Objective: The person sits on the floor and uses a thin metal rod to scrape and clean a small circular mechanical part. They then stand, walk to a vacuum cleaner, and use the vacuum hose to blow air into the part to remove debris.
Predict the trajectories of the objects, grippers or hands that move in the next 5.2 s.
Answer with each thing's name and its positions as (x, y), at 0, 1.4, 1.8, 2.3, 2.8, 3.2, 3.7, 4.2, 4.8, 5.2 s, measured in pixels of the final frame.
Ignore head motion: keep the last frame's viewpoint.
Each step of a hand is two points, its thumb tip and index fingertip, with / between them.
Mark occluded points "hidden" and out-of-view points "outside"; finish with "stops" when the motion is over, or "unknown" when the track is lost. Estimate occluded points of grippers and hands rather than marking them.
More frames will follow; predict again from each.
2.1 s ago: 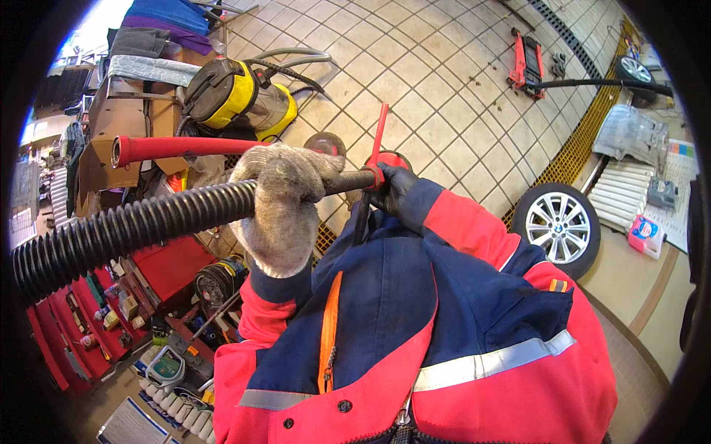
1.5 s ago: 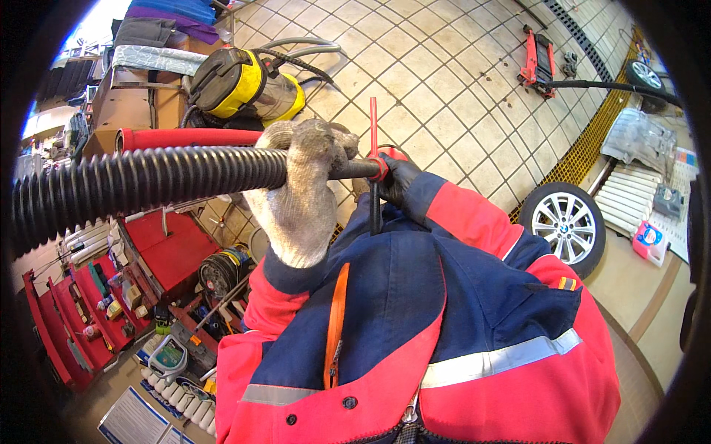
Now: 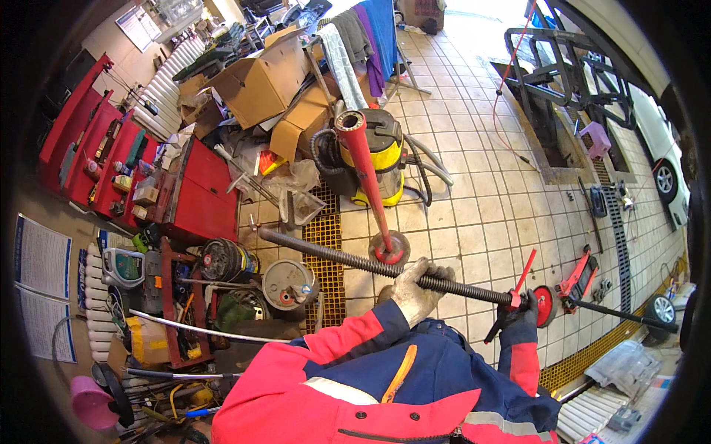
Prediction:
black threaded jack screw with round pad and red handle: (428, 282) (489, 222) (476, 226) (470, 242) (470, 253) (470, 252) (463, 244) (450, 219) (451, 258) (448, 264)
left hand: (423, 259)/(425, 267) (340, 228)/(352, 229) (321, 178)/(309, 162) (350, 147)/(348, 122) (348, 139)/(345, 126) (348, 136)/(343, 124) (344, 140)/(341, 124) (274, 208)/(275, 207) (333, 343)/(333, 351) (335, 343)/(335, 347)
right hand: (532, 292)/(525, 295) (476, 233)/(471, 238) (464, 248)/(463, 252) (456, 272)/(458, 273) (452, 280)/(453, 280) (451, 282)/(452, 281) (451, 280)/(449, 278) (440, 233)/(438, 233) (432, 247)/(431, 248) (435, 256)/(436, 257)

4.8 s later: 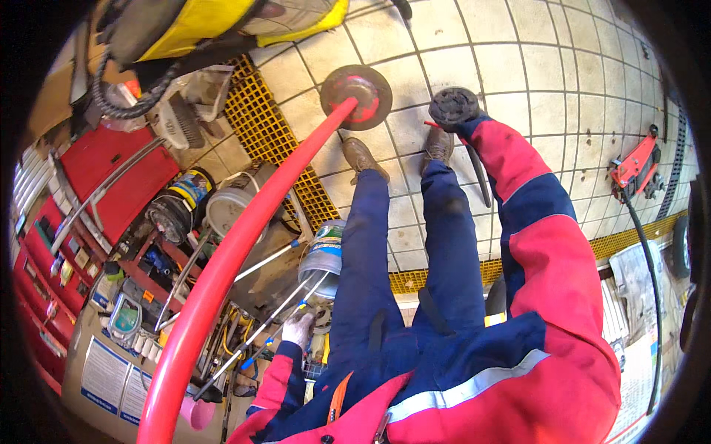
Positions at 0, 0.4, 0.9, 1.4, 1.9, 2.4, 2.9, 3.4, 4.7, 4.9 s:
black threaded jack screw with round pad and red handle: (468, 147) (462, 122) (467, 128) stops
left hand: (308, 313)/(312, 319) (315, 291)/(318, 290) (308, 278)/(310, 278) (282, 271)/(284, 263) (196, 288)/(204, 268) (144, 414)/(132, 392) (157, 433)/(144, 419) outside unknown
right hand: (428, 102)/(427, 101) (438, 94)/(439, 94) (494, 97)/(495, 99) (488, 247)/(485, 250) unknown

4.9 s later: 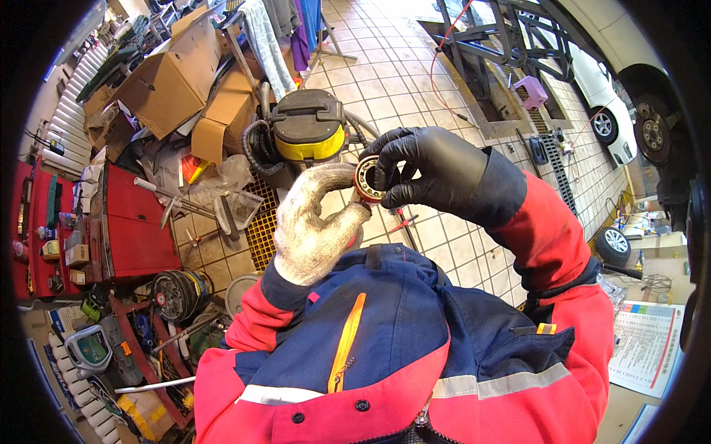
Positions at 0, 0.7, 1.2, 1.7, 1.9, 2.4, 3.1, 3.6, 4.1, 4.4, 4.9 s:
small metal ball bearing ring: (374, 179) (373, 179) (372, 178) (373, 175) (374, 175) (373, 175) (420, 146) (433, 217) (434, 230) (443, 246) (443, 256)
right hand: (384, 203)/(372, 185) (378, 199)/(369, 185) (377, 198)/(374, 187) (378, 193)/(373, 182) (380, 192)/(373, 181) (380, 193)/(376, 183) (421, 171)/(412, 148) (431, 240)/(437, 226) (433, 247)/(434, 233) (440, 262)/(448, 250) (441, 268)/(447, 259)

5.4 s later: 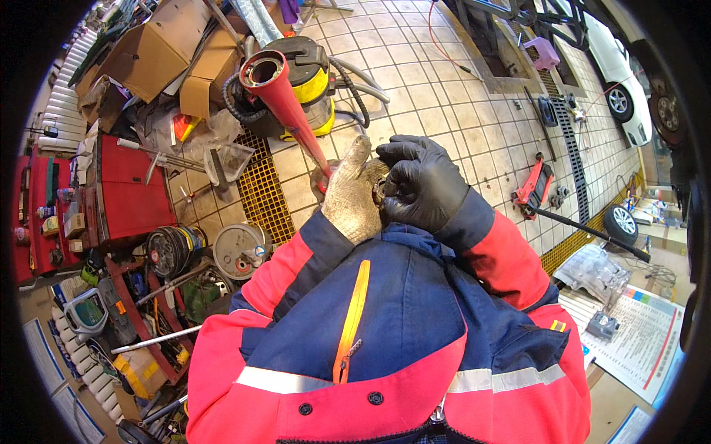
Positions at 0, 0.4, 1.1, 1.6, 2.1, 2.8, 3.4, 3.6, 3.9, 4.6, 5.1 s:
small metal ball bearing ring: (382, 189) (384, 173) (376, 164) (329, 167) (271, 168) (252, 157) (254, 159) (253, 160) (253, 160) (256, 160) (267, 161)
left hand: (356, 141)/(401, 155) (360, 139)/(411, 149) (344, 139)/(388, 143) (301, 145)/(347, 145) (249, 147)/(291, 147) (234, 135)/(275, 138) (233, 138)/(282, 136) (233, 140)/(276, 138) (233, 140)/(272, 138) (238, 140)/(271, 136) (249, 143)/(282, 140)
right hand: (389, 199)/(394, 188) (393, 166)/(395, 164) (403, 157)/(397, 146) (338, 95)/(327, 66) (314, 94)/(298, 61) (282, 106)/(279, 85) (280, 105)/(286, 83) (281, 104)/(284, 83) (285, 99)/(286, 83) (287, 88)/(285, 79) (302, 76)/(310, 61)

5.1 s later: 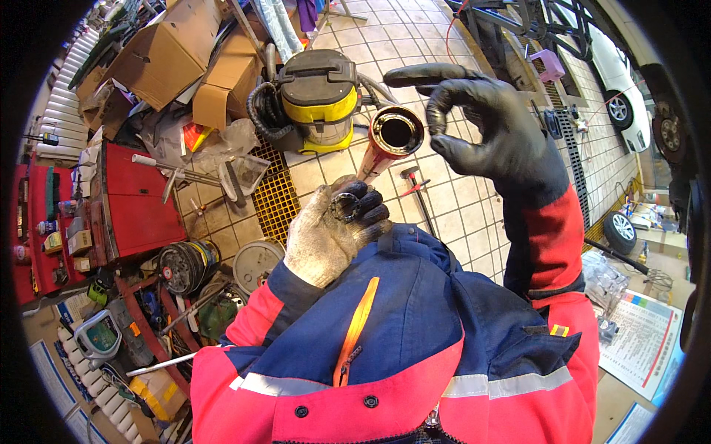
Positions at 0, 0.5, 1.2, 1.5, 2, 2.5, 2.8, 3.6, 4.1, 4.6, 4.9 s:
small metal ball bearing ring: (344, 206) (390, 217) (443, 230) (446, 232) (444, 232) (440, 231) (436, 229) (400, 214) (392, 211) (382, 206) (378, 205)
left hand: (323, 185)/(360, 185) (368, 189)/(395, 192) (435, 206)/(459, 210) (439, 209)/(463, 211) (438, 211)/(459, 211) (431, 210)/(453, 210) (425, 208)/(451, 213) (387, 191)/(415, 204) (382, 189)/(406, 201) (368, 185)/(400, 190) (364, 183)/(396, 190)
right hand: (433, 147)/(440, 131) (428, 224)/(433, 211) (447, 224)/(452, 216) (449, 223)/(452, 212) (446, 224)/(442, 213) (444, 213)/(434, 208) (450, 200)/(438, 198) (389, 167)/(391, 133) (379, 155)/(379, 118) (366, 148)/(369, 121) (376, 152)/(371, 131)

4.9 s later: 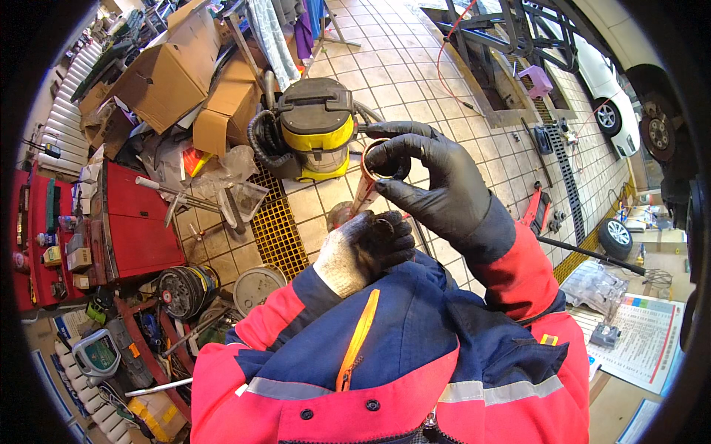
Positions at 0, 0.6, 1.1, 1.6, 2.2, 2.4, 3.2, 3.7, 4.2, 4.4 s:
small metal ball bearing ring: (380, 231) (384, 231) (386, 236) (388, 240) (387, 238) (386, 237) (428, 243) (434, 239) (430, 241) (428, 243)
left hand: (366, 211)/(396, 216) (373, 213)/(403, 211) (372, 216)/(401, 223) (375, 216)/(405, 225) (378, 211)/(396, 228) (368, 212)/(404, 218) (419, 221)/(440, 222) (424, 218)/(443, 218) (422, 221)/(445, 226) (422, 224)/(444, 229)
right hand: (380, 183)/(375, 163) (381, 203)/(374, 181) (383, 209)/(381, 188) (388, 205)/(382, 179) (409, 200)/(404, 175) (442, 222)/(440, 199) (446, 259)/(441, 244) (455, 251)/(452, 239) (444, 243)/(448, 232) (441, 244)/(445, 230)

